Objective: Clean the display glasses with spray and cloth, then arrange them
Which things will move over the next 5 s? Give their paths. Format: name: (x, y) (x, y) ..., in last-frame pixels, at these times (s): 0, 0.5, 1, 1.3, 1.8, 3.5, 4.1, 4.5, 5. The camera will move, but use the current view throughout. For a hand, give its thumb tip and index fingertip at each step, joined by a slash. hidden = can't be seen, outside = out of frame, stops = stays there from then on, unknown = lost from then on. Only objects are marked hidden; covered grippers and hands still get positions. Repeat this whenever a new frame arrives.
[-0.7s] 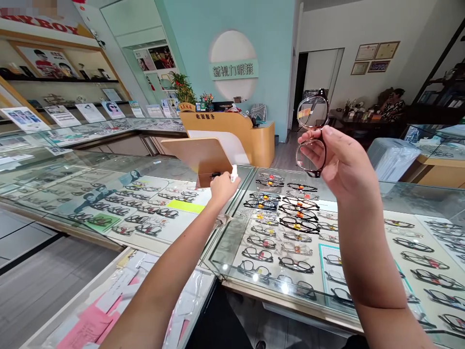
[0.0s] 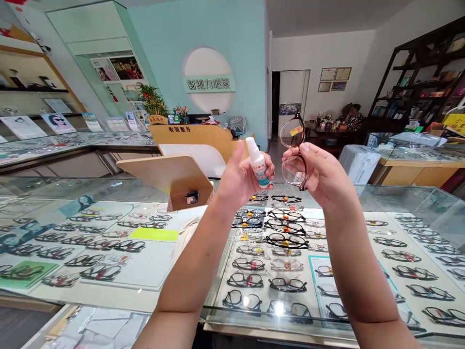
round tortoiseshell glasses with yellow tag: (294, 150) (284, 156) (278, 163) (277, 163) (282, 157) hidden (287, 157) (287, 156) (290, 155)
small white spray bottle: (258, 164) (249, 163) (253, 166) (256, 168) (258, 171) (228, 176) (221, 189) stops
left hand: (247, 133)/(267, 166) (253, 141)/(257, 159) (255, 143)/(259, 168) (261, 150)/(259, 170) (265, 152)/(257, 174) (232, 180)/(231, 179) (232, 190)/(223, 188) unknown
right hand: (299, 143)/(295, 154) (286, 149)/(285, 159) (276, 156)/(276, 168) (275, 157)/(274, 168) (284, 148)/(282, 157) unknown

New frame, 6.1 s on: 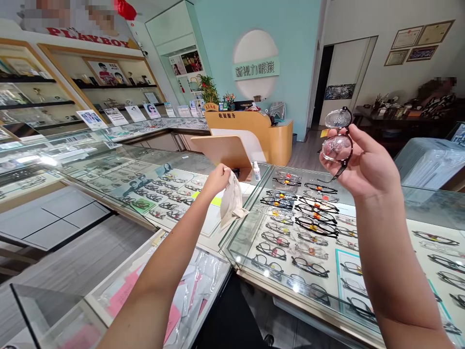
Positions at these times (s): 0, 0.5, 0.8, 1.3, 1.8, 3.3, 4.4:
round tortoiseshell glasses with yellow tag: (338, 136) (322, 141) (328, 138) (333, 130) (327, 130) (333, 128) (332, 129)
beige cleaning cloth: (232, 199) (274, 165) (310, 173) (323, 159) (322, 162) (319, 158) (321, 158)
left hand: (228, 169)/(228, 174) (269, 120)/(264, 130) (298, 113)/(290, 128) (310, 121)/(303, 135) (332, 145)/(323, 158) (336, 153)/(332, 147) (335, 153)/(333, 144)
right hand: (346, 122)/(344, 132) (330, 126)/(326, 138) (334, 125)/(330, 135) (332, 124)/(325, 137) (331, 125)/(321, 137) (337, 123)/(336, 134) (339, 123)/(330, 134)

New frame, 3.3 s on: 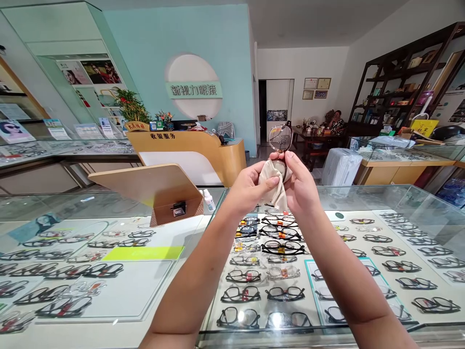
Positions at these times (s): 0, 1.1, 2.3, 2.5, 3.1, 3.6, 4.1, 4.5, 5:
round tortoiseshell glasses with yellow tag: (280, 153) (279, 154) (264, 174) (265, 175) (270, 171) (271, 175) stops
beige cleaning cloth: (274, 183) (275, 182) (255, 183) (252, 182) (260, 179) (259, 183) stops
left hand: (288, 178)/(283, 169) (287, 177)/(283, 166) (248, 147)/(260, 160) (248, 146)/(259, 158) (271, 170)/(265, 163) (261, 153)/(261, 165) (270, 159)/(264, 162) (264, 161)/(269, 159) (270, 168)/(269, 157)
right hand: (283, 149)/(283, 158) (285, 149)/(279, 158) (263, 176)/(269, 184) (260, 178)/(266, 185) (267, 169)/(275, 181) (264, 173)/(272, 183) (265, 178)/(269, 186) (270, 169)/(274, 182) (271, 170)/(272, 182)

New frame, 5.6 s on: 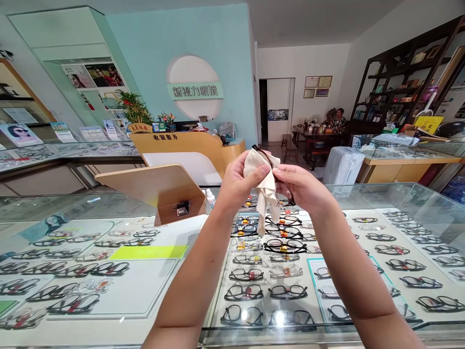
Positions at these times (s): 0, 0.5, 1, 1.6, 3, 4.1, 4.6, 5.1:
round tortoiseshell glasses with yellow tag: (274, 172) (274, 172) (276, 177) (276, 175) (282, 172) (261, 143) (269, 139) (265, 142)
beige cleaning cloth: (264, 182) (263, 182) (262, 185) (265, 187) (247, 175) (224, 169) stops
left hand: (271, 167)/(269, 157) (273, 166)/(269, 159) (269, 156)/(263, 165) (272, 164)/(268, 164) (277, 182)/(262, 144) (256, 154)/(224, 139) (253, 152)/(232, 136) (255, 153)/(232, 138)
right hand: (270, 170)/(273, 182) (268, 171)/(275, 185) (263, 180)/(264, 184) (270, 173)/(269, 185) (281, 161)/(285, 179) (283, 159)/(297, 132) (293, 152)/(302, 130) (288, 153)/(294, 137)

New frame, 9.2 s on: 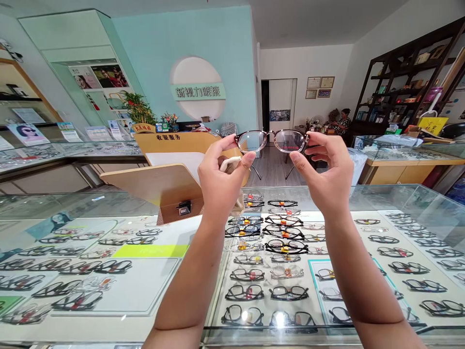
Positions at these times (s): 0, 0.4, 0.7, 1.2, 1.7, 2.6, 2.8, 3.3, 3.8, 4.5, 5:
beige cleaning cloth: (231, 169) (230, 168) (231, 168) (234, 169) (232, 168) (236, 171) (237, 172) (240, 172) (240, 172) (242, 171) (241, 182)
left hand: (256, 152)/(238, 137) (258, 153)/(236, 138) (257, 152)/(236, 135) (257, 152)/(235, 132) (259, 155)/(224, 131) (265, 162)/(226, 136) (267, 165)/(227, 138) (270, 163)/(235, 140) (268, 163)/(234, 139) (269, 161)/(237, 137) (268, 158)/(233, 141)
right hand: (292, 153)/(303, 136) (292, 154)/(298, 139) (294, 153)/(301, 135) (284, 160)/(296, 128) (299, 151)/(299, 131) (316, 140)/(308, 137) (316, 139)/(309, 138) (316, 139)/(310, 141) (317, 138)/(311, 142) (315, 139)/(310, 138) (309, 141)/(303, 147)

